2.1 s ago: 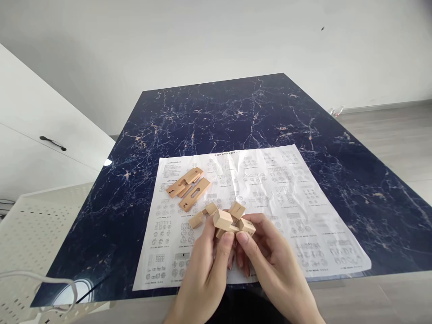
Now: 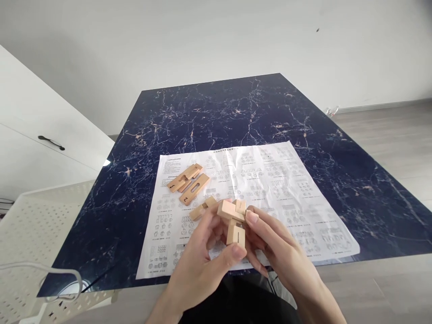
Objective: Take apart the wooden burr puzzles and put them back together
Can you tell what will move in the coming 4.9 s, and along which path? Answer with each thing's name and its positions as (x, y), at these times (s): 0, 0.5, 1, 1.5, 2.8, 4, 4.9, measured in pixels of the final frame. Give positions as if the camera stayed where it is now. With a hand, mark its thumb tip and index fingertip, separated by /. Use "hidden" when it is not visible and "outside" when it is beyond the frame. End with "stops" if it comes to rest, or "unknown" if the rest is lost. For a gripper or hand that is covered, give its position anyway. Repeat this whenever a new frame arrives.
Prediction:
notched wooden block marked 1: (238, 225) (232, 239) (228, 250) (180, 221) (189, 235) (206, 245) (215, 247)
notched wooden block marked 3: (235, 214) (230, 226) (224, 234) (177, 215) (185, 223) (201, 234) (209, 238)
notched wooden block marked 2: (203, 209) (203, 209) (203, 209) (203, 209) (208, 229) (221, 245) (219, 251)
left hand: (246, 243)/(239, 206) (245, 263)/(236, 222) (242, 287)/(231, 227) (184, 235)/(185, 214) (202, 247)/(184, 212) (220, 267)/(199, 219) (230, 270)/(211, 224)
right hand: (245, 211)/(249, 243) (236, 225)/(240, 251) (231, 228)/(240, 260) (214, 224)/(219, 223) (214, 220)/(205, 214) (216, 252)/(207, 222) (219, 238)/(210, 229)

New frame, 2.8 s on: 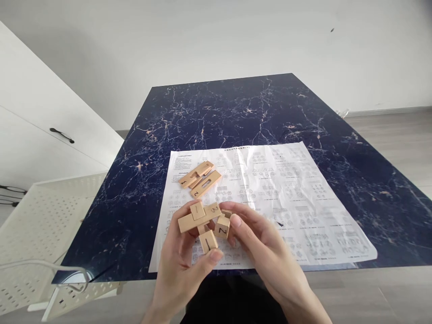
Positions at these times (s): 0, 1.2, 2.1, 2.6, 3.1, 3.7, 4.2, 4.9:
notched wooden block marked 1: (203, 229) (221, 240) (230, 242) (222, 261) (226, 267) (301, 171) (297, 164) (297, 164)
notched wooden block marked 3: (200, 217) (216, 228) (225, 232) (223, 246) (221, 262) (299, 170) (298, 164) (299, 165)
notched wooden block marked 2: (223, 224) (238, 240) (235, 246) (223, 257) (227, 276) (299, 175) (295, 167) (296, 163)
left hand: (220, 240)/(198, 206) (236, 262)/(214, 213) (245, 265)/(228, 219) (238, 316)/(226, 227) (251, 315)/(228, 231) (202, 209)/(196, 188) (208, 190)/(200, 170) (210, 186)/(203, 169)
right hand: (231, 214)/(220, 209) (236, 246)/(222, 217) (238, 232)/(224, 225) (229, 250)/(248, 264) (232, 244)/(256, 285) (314, 173)/(323, 205) (309, 170)/(318, 199) (244, 202)/(240, 186)

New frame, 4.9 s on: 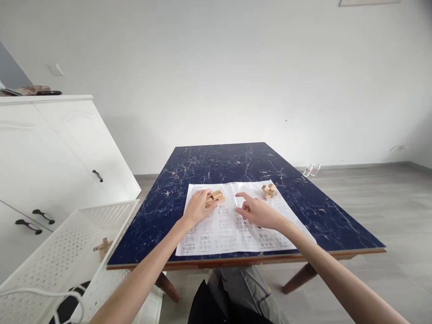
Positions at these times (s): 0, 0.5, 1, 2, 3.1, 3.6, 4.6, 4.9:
flat slotted wooden piece marked 2: (217, 200) (217, 200) (217, 200) (219, 198) (232, 174) (226, 178) (226, 182) (227, 182)
flat notched wooden piece marked 1: (215, 196) (214, 189) (211, 186) (203, 174) (216, 181) (221, 184) stops
left hand: (217, 202)/(213, 192) (218, 189)/(211, 194) (213, 184)/(207, 192) (203, 179)/(206, 181) (215, 180)/(217, 188) (221, 184)/(225, 189) stops
right hand: (237, 206)/(235, 200) (221, 201)/(218, 197) (221, 198)/(223, 200) (220, 200)/(221, 200) (235, 172)/(230, 181) (231, 177)/(223, 185) (227, 188)/(221, 176) (230, 186)/(223, 176)

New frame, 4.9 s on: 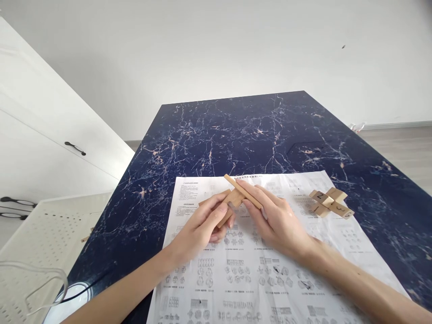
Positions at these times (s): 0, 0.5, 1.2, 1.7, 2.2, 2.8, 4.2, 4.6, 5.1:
flat slotted wooden piece marked 2: (243, 191) (246, 187) (246, 191) (244, 190) (243, 191) (237, 199) (207, 179) (211, 181) (211, 180)
flat notched wooden piece marked 3: (209, 201) (209, 201) (209, 201) (209, 201) (209, 201) (209, 201) (228, 199) (229, 209) (232, 205)
flat notched wooden piece marked 1: (231, 202) (234, 199) (234, 203) (233, 202) (233, 203) (233, 202) (209, 183) stops
left hand: (229, 203)/(243, 201) (230, 204)/(244, 201) (232, 208)/(239, 218) (230, 205)/(244, 202) (232, 207)/(245, 206) (231, 206)/(227, 224) (206, 187)/(216, 195) stops
right hand: (247, 201)/(234, 178) (242, 204)/(237, 176) (242, 207)/(236, 178) (251, 201)/(235, 178) (250, 203)/(234, 179) (243, 208)/(227, 188) (236, 213)/(226, 199) (229, 215)/(223, 203) (236, 204)/(235, 208)

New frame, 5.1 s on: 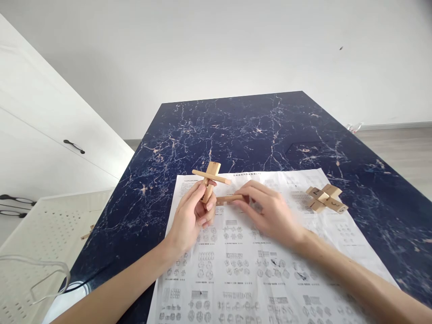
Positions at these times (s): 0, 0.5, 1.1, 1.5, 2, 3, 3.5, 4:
flat slotted wooden piece marked 2: (211, 176) (212, 177) (215, 182) (217, 183) (215, 181) (219, 184) (222, 186) (231, 197)
flat notched wooden piece marked 3: (232, 199) (264, 187) (253, 181) (243, 184) (234, 187) (232, 189) (233, 193) (231, 196)
flat notched wooden piece marked 1: (211, 179) (212, 180) (214, 184) (215, 185) (215, 185) (219, 193) (221, 193) (228, 198)
left hand: (209, 183)/(215, 193) (209, 184)/(216, 193) (212, 184)/(209, 203) (213, 184)/(205, 207) (212, 183)/(212, 202) (217, 188)/(210, 209) (218, 190)/(208, 212) (226, 196)/(226, 216)
right hand: (236, 199)/(234, 204) (266, 166)/(257, 180) (252, 179)/(258, 199) (247, 183)/(249, 201) (243, 198)/(234, 193) (243, 200)/(242, 195) stops

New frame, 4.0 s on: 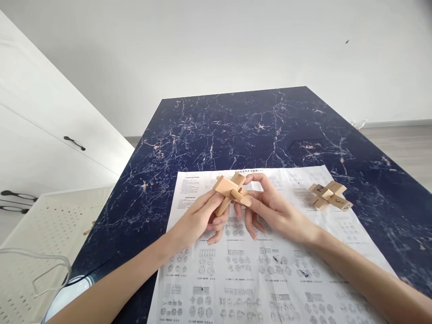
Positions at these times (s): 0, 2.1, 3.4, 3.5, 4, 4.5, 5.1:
notched wooden block marked 1: (329, 196) (329, 196) (311, 210) (310, 214) (248, 250) (233, 211) (233, 213)
notched wooden block marked 3: (332, 198) (332, 198) (312, 210) (311, 214) (248, 247) (233, 210) (233, 211)
notched wooden block marked 2: (327, 194) (327, 194) (308, 209) (306, 213) (246, 250) (232, 213) (230, 212)
flat slotted wooden piece marked 2: (233, 193) (309, 162) (313, 165) stops
flat notched wooden piece marked 3: (232, 192) (310, 163) (315, 165) stops
flat notched wooden piece marked 1: (229, 194) (312, 164) stops
left hand: (227, 192)/(228, 213) (228, 195)/(229, 207) (218, 193)/(217, 197) (224, 198)/(221, 201) (256, 260)/(256, 251) (243, 228)/(241, 199) (245, 232)/(237, 196)
right hand: (243, 195)/(243, 191) (322, 156)/(320, 161) (324, 205)/(316, 199) (322, 210)/(312, 200) (261, 241)/(255, 221) (247, 212)/(245, 203) (243, 212)/(252, 222)

